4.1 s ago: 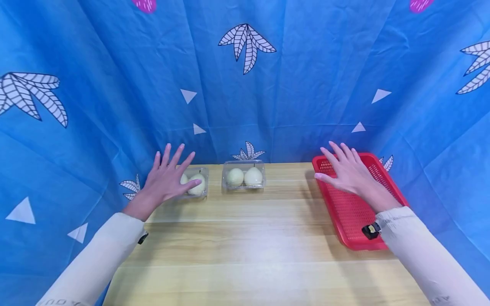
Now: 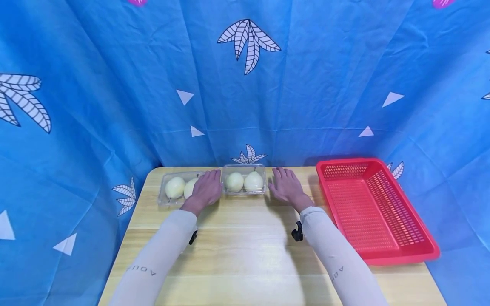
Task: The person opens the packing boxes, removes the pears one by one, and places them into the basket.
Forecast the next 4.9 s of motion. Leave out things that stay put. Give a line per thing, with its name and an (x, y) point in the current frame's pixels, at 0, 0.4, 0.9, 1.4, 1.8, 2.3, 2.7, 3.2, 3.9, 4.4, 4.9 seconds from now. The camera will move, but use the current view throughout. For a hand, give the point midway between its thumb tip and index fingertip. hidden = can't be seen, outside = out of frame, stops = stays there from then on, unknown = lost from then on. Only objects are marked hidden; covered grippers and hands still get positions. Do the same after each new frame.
clear plastic box of two pears: (244, 181) (244, 181) (244, 181) (244, 180) (245, 181) (245, 182) (247, 183) (249, 186) (251, 190) (253, 194) (253, 199)
left hand: (217, 176) (218, 177) (216, 178) (215, 183) (215, 185) (216, 187) (218, 188) (220, 191) (222, 196) (224, 202) (224, 206)
right hand: (269, 176) (267, 177) (265, 177) (264, 178) (263, 179) (264, 180) (267, 182) (270, 186) (272, 192) (274, 197) (275, 201)

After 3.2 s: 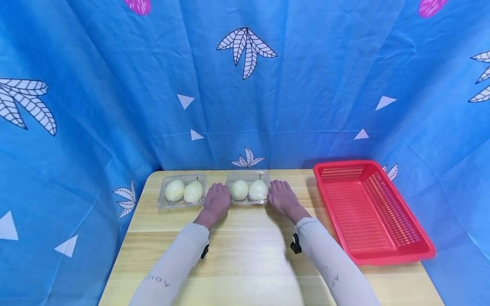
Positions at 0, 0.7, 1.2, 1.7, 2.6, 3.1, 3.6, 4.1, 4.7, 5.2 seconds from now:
clear plastic box of two pears: (248, 188) (250, 192) (251, 196) (252, 201) (254, 207) (254, 210) stops
left hand: (219, 193) (221, 198) (223, 204) (223, 208) (225, 213) (225, 218) (225, 219) (224, 221) (226, 219) (228, 218)
right hand: (268, 188) (271, 194) (272, 198) (273, 203) (276, 208) (277, 212) stops

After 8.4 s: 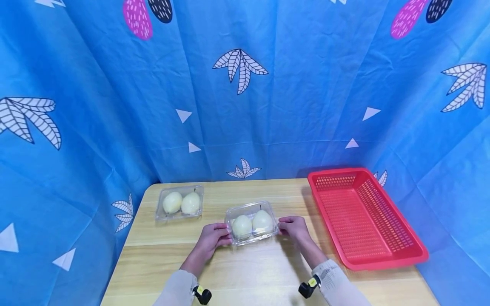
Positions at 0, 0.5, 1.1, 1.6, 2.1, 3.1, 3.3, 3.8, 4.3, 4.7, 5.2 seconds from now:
left hand: (226, 230) (227, 232) (229, 233) (230, 233) (232, 234) (235, 234) stops
right hand: (277, 225) (277, 222) (274, 220) (272, 220) (270, 221) (262, 225) (262, 225) (258, 228) (256, 231) stops

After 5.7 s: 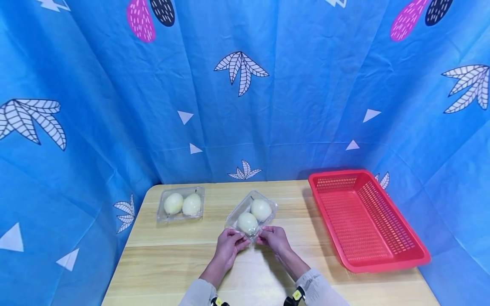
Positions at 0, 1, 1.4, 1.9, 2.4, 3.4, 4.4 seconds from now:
right hand: (256, 233) (256, 233) (256, 232) (255, 233) (255, 232) (257, 234) (270, 226)

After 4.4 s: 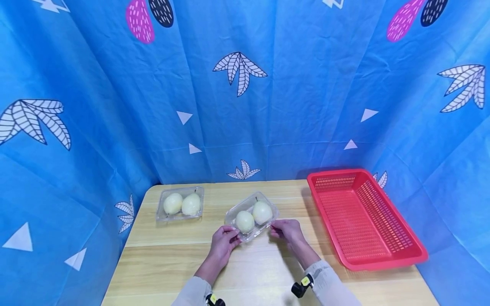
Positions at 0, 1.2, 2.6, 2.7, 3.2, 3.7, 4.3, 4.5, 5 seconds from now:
left hand: (233, 231) (230, 228) (228, 219) (227, 218) (225, 222) (227, 229) (237, 233) (243, 233) (251, 234)
right hand: (269, 225) (276, 218) (275, 226) stops

